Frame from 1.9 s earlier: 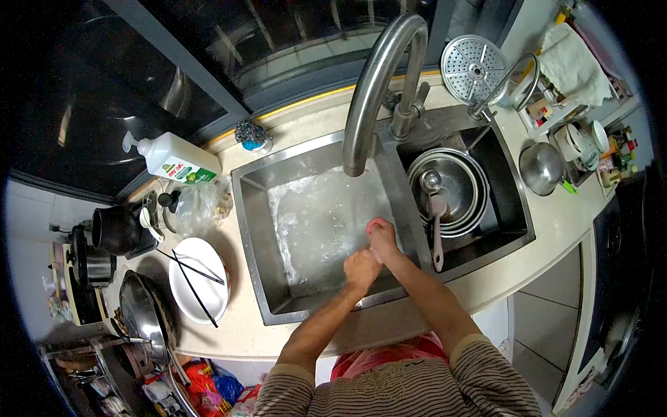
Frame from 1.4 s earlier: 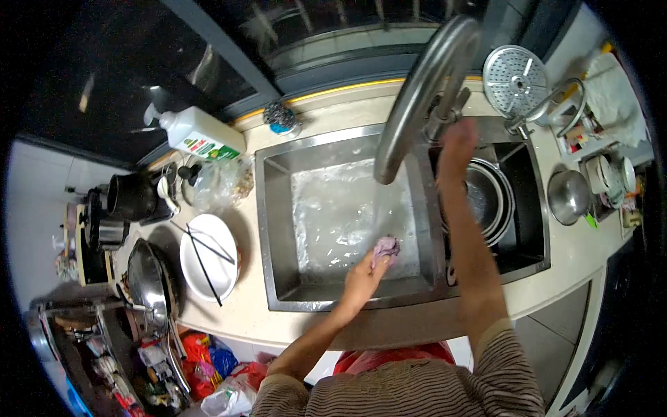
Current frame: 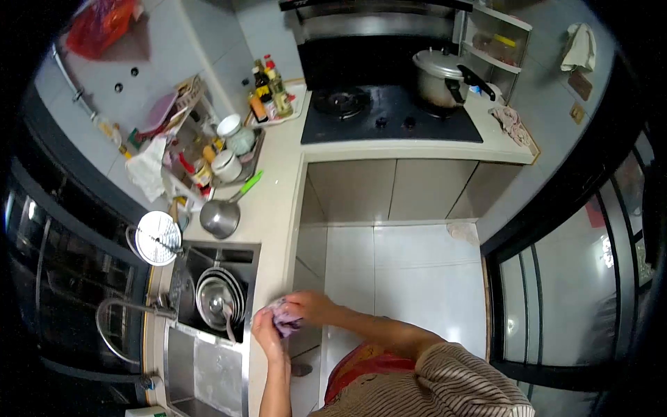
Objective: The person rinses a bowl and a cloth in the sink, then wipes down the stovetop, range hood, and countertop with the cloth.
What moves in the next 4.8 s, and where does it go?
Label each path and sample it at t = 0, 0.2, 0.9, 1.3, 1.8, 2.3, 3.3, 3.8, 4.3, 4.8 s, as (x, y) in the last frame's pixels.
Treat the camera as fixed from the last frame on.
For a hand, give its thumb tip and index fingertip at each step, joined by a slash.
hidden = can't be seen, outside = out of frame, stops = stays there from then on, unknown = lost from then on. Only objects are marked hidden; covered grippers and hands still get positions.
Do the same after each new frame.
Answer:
purple patterned cloth: (285, 318) (336, 269) (368, 146) (335, 125) (332, 123) (389, 103) (437, 124) (465, 122) (467, 102) (475, 111)
left hand: (270, 311)/(274, 306) (326, 256)/(325, 250) (355, 132)/(354, 132) (339, 132)/(337, 121) (333, 135)/(331, 126) (395, 105)/(394, 104) (439, 137)/(444, 132) (470, 135)/(472, 129) (475, 115)/(470, 105) (480, 121)/(481, 114)
right hand: (284, 310)/(287, 306) (341, 244)/(342, 242) (385, 136)/(388, 135) (352, 129)/(352, 118) (343, 126)/(343, 118) (399, 109)/(398, 106) (447, 134)/(453, 132) (476, 130)/(480, 124) (473, 105)/(471, 100) (483, 117)/(483, 111)

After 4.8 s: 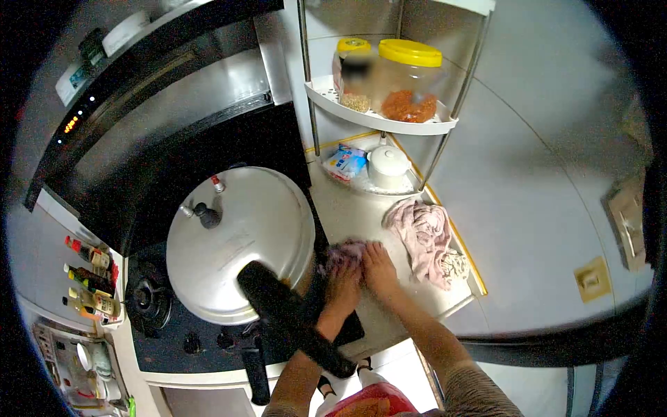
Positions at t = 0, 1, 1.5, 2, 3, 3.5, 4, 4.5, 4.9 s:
purple patterned cloth: (347, 255) (361, 186) (360, 182) (367, 198) (371, 183) (359, 180) (352, 188) (323, 187) (344, 235)
left hand: (359, 278)/(359, 260) (373, 213)/(368, 192) (372, 187)/(366, 181) (371, 189)/(366, 184) (370, 186)/(366, 185) (366, 188)/(362, 185) (344, 211)/(340, 199) (335, 190)/(332, 199) (359, 242)/(356, 252)
right hand: (365, 264)/(365, 247) (373, 197)/(372, 194) (386, 192)/(381, 189) (385, 190)/(378, 181) (381, 193)/(378, 193) (371, 186)/(365, 179) (348, 215)/(340, 201) (325, 210)/(320, 201) (345, 258)/(342, 248)

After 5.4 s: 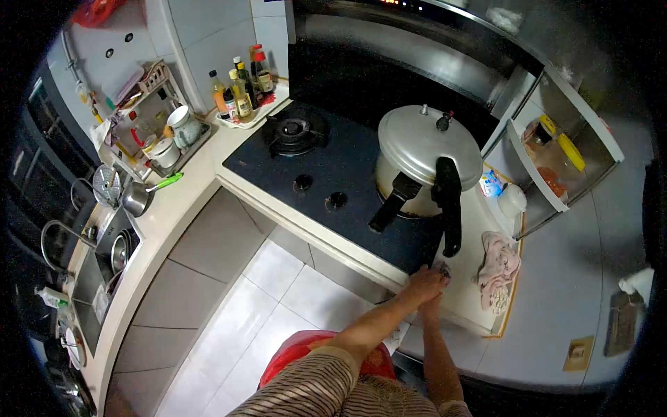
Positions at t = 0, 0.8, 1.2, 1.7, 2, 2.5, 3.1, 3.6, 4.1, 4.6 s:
purple patterned cloth: (441, 271) (313, 209) (258, 173) (312, 153) (310, 154) (246, 132) (263, 101) (375, 137) (340, 121) (401, 98)
left hand: (447, 284)/(442, 277) (294, 204)/(293, 212) (234, 165)/(238, 169) (304, 173)/(310, 163) (301, 170)/(305, 164) (234, 143)/(238, 136) (259, 104)/(261, 101) (363, 145)/(369, 142) (330, 118)/(333, 115) (385, 95)/(392, 91)
right hand: (420, 288)/(425, 282) (289, 221)/(292, 214) (245, 182)/(241, 180) (316, 160)/(313, 156) (309, 155)/(307, 148) (239, 144)/(241, 136) (269, 110)/(270, 102) (365, 144)/(371, 135) (333, 129)/(337, 126) (389, 99)/(409, 99)

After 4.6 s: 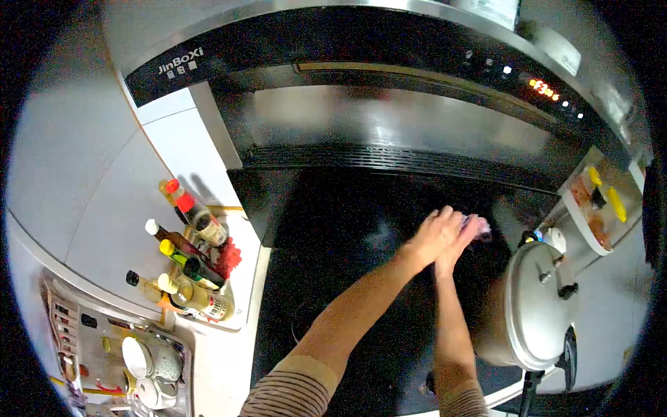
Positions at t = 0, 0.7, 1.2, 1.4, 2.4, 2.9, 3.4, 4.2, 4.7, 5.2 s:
purple patterned cloth: (474, 226) (333, 226) (457, 241) (428, 234) (320, 199) (273, 239) (387, 190) (331, 195) (452, 238) (475, 159)
left hand: (456, 235)/(462, 223) (313, 245)/(320, 240) (443, 245)/(458, 228) (397, 237)/(410, 219) (328, 213)/(314, 203) (264, 233)/(274, 227) (402, 192)/(387, 183) (347, 229)/(327, 202) (443, 258)/(456, 236) (449, 179)/(443, 160)
right hand: (447, 224)/(474, 216) (334, 241)/(321, 227) (431, 228)/(456, 218) (394, 227)/(424, 216) (316, 223)/(310, 206) (289, 249)/(279, 240) (384, 210)/(380, 193) (337, 222)/(327, 205) (424, 228)/(438, 221) (440, 169)/(449, 155)

